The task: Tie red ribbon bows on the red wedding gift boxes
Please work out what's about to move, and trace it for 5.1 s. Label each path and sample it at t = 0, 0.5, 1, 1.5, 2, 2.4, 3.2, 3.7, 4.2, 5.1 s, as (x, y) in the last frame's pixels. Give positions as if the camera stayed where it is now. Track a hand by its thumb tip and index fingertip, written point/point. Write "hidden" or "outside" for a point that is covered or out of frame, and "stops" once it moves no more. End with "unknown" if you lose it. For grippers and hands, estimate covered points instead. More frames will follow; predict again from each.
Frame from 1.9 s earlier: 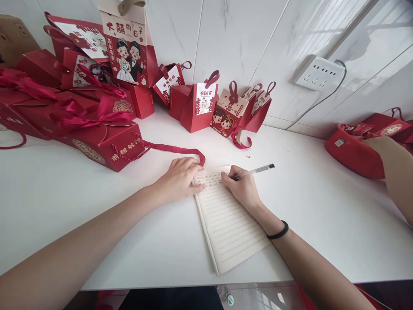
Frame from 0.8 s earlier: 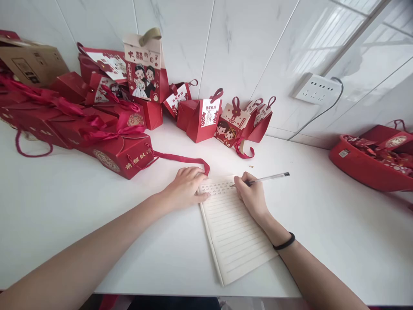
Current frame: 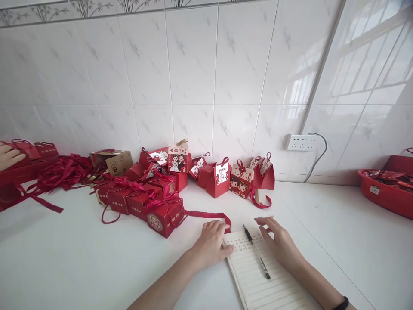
red gift box with white illustrated flap and ribbon loop: (217, 179) (217, 179) (223, 177) (234, 228) (215, 232) (209, 231) (213, 234) stops
left hand: (231, 246)/(232, 230) (216, 207)/(218, 195) (219, 165)/(219, 167) (222, 204)/(219, 208) (213, 199)/(209, 191) (209, 209)/(217, 207) (206, 211)/(215, 200) (209, 208)/(216, 199) (206, 209)/(216, 200) (204, 210)/(217, 199)
right hand: (262, 226)/(254, 223) (251, 228)/(246, 230) (253, 231)/(250, 235) (258, 218)/(251, 207) (218, 198)/(218, 204) (218, 205)/(219, 209) (213, 214)/(215, 211) (214, 213)/(219, 216) (214, 213)/(217, 212) (216, 211)/(216, 214)

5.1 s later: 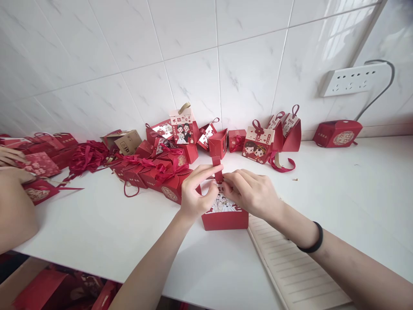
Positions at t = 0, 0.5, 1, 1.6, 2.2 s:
right hand: (227, 180)/(228, 183) (230, 182)/(227, 184) (228, 181)/(227, 183) (228, 179)/(231, 187) (227, 178)/(235, 189)

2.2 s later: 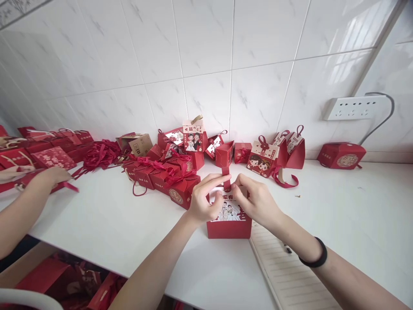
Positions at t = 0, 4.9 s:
clear pen with black grip: (285, 245) (309, 214)
left hand: (221, 190)/(235, 177) outside
right hand: (234, 186)/(241, 196) (293, 196)/(286, 202)

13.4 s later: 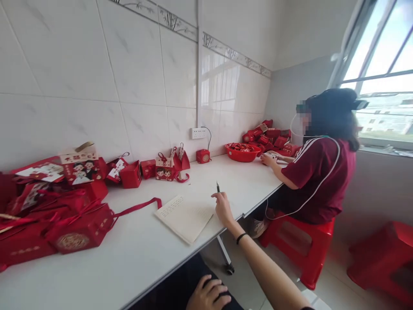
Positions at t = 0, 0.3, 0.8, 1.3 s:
clear pen with black grip: (219, 192) (226, 199) (218, 200) (216, 203)
right hand: (221, 196)/(216, 194) (224, 199)/(219, 198) (220, 210)/(214, 198) (221, 211)/(213, 198)

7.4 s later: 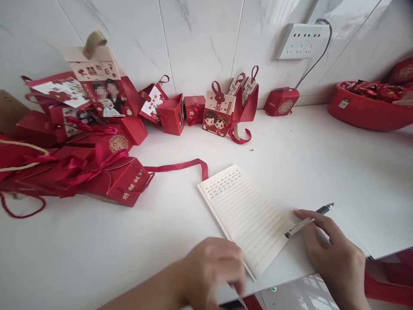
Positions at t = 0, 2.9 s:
clear pen with black grip: (310, 220) (246, 121)
left hand: outside/(229, 295) (184, 183)/(186, 191)
right hand: (311, 226)/(300, 216) (234, 106)/(237, 115)

